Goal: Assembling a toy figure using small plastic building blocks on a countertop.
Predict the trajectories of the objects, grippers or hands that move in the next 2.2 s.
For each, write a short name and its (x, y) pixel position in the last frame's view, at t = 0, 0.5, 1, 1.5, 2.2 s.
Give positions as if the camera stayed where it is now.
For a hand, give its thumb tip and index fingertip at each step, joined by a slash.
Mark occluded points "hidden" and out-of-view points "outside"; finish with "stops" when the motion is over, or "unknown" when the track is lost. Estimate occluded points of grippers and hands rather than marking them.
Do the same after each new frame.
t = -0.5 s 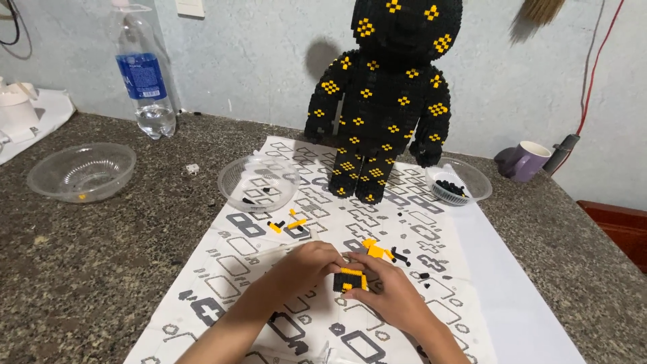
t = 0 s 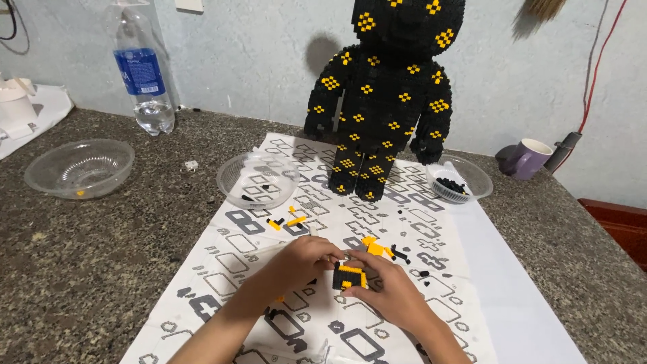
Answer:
small black and yellow block assembly: (350, 277) (356, 266) stops
left hand: (329, 269)/(337, 258) (344, 256)/(348, 248) (352, 261)/(357, 248) stops
right hand: (345, 294)/(351, 254) (360, 275)/(361, 240) (369, 277)/(359, 244) (359, 280)/(357, 239) (354, 284)/(358, 238)

